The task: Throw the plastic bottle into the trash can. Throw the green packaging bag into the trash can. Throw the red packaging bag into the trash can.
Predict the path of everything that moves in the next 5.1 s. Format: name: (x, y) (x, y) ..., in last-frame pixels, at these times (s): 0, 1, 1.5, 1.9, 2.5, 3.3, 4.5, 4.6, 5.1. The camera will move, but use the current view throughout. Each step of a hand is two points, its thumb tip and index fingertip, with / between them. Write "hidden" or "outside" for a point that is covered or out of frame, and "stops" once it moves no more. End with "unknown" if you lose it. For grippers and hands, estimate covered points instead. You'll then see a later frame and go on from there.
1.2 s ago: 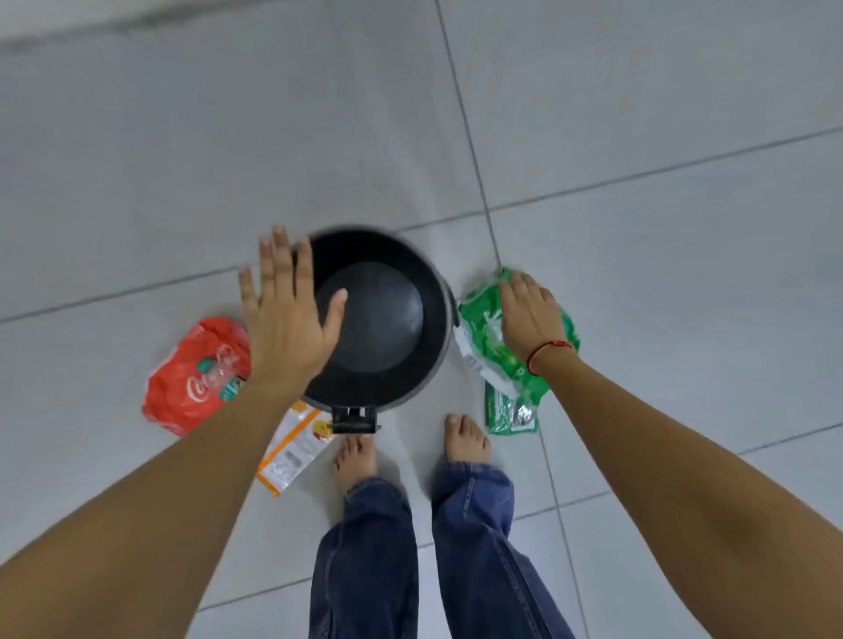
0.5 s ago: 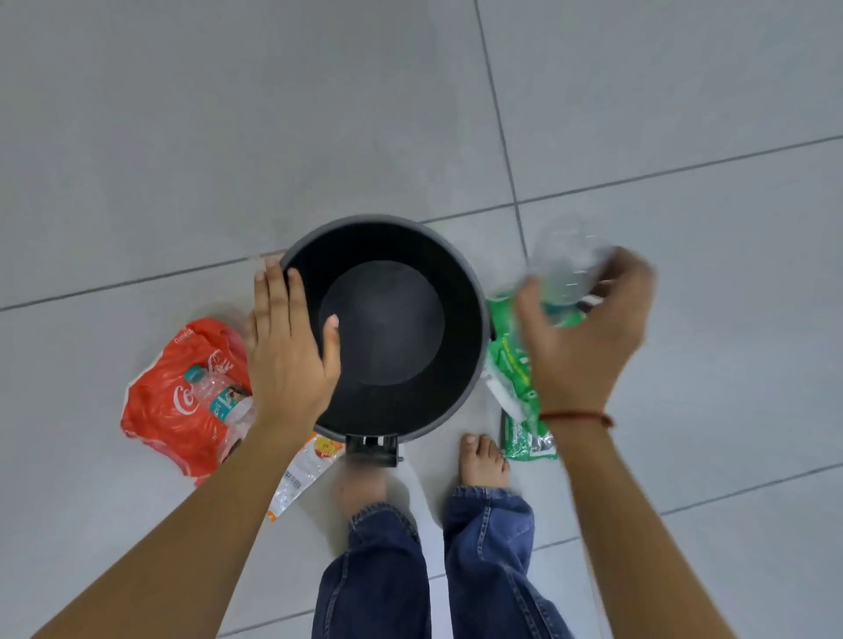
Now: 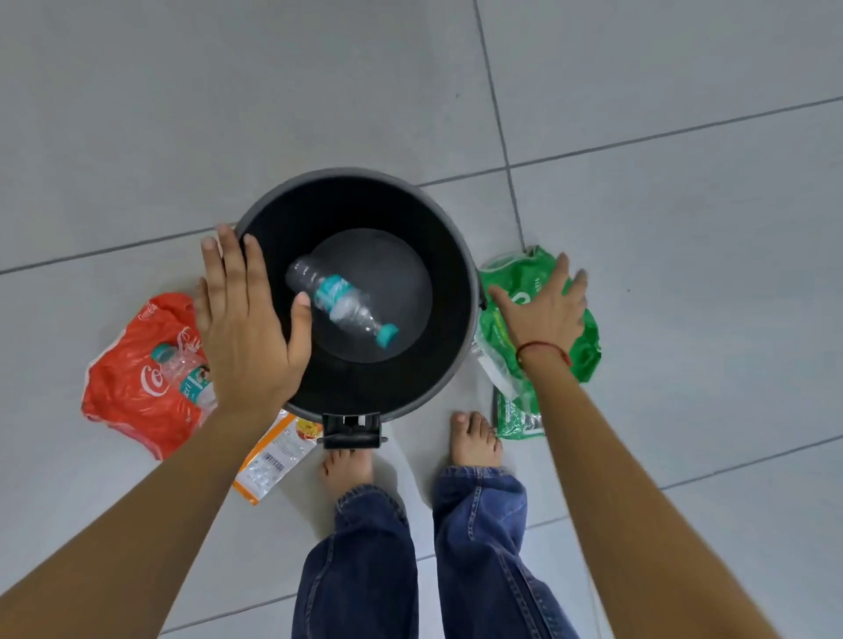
green Sprite packaging bag: (537, 323) (529, 334) (571, 269) (396, 272) (341, 285) stops
small green packet: (519, 415) (519, 415) (519, 415) (519, 415) (519, 415) (536, 281) (339, 327) stops
clear plastic bottle with teal label: (191, 378) (191, 378) (191, 378) (191, 378) (191, 378) (191, 378) (198, 371) (199, 371) (333, 321)
left hand: (297, 291)/(242, 236) (298, 289)/(256, 236) (290, 289)/(245, 237) (269, 285)/(242, 235) (290, 277)/(238, 228) (285, 271)/(228, 223) unknown
right hand: (493, 286)/(562, 258) (441, 359)/(476, 309) (549, 312)/(557, 277) (337, 333)/(331, 280) (469, 290)/(482, 261) (535, 286)/(557, 255) (380, 258)/(424, 177) (382, 252)/(423, 176) (406, 235)/(425, 178)

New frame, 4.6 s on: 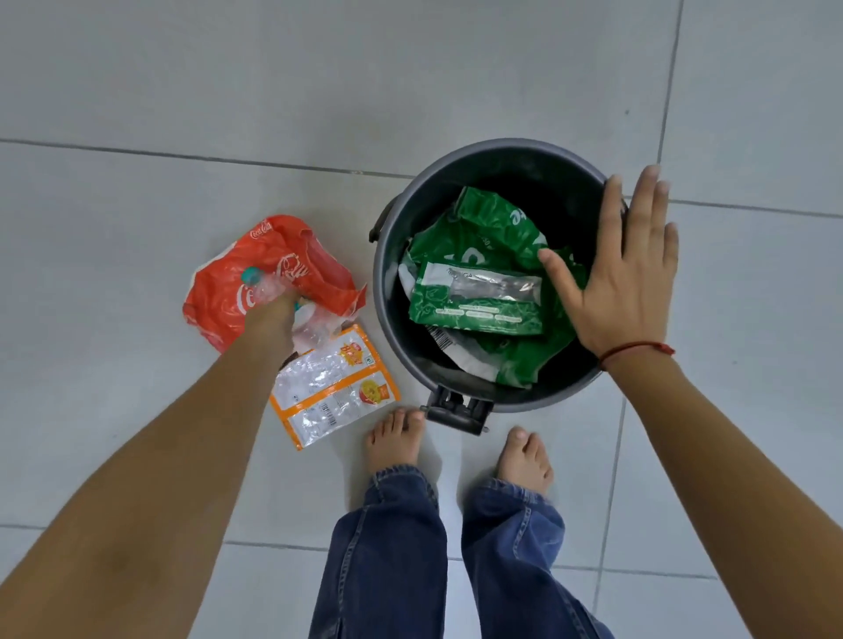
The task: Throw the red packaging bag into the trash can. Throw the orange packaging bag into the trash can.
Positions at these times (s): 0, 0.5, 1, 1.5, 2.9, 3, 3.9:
clear plastic bottle with teal label: (287, 303) (465, 296) (444, 282) (444, 282) hidden hidden hidden
red Coca-Cola packaging bag: (263, 277) (263, 277) (265, 286) (272, 237) (490, 280) stops
orange and silver packaging bag: (333, 387) (333, 387) (333, 387) (333, 387) (346, 341) (354, 343) (455, 262)
left hand: (422, 406)/(416, 384) (444, 266)/(395, 235) (343, 330)/(284, 281) (287, 279)/(282, 283) (360, 335)/(298, 314) (366, 336)/(303, 318) (524, 306)/(492, 245)
right hand: (547, 243)/(619, 178) (578, 232)/(620, 180) (580, 231)/(625, 178) (577, 231)/(619, 181) (585, 232)/(621, 184) stops

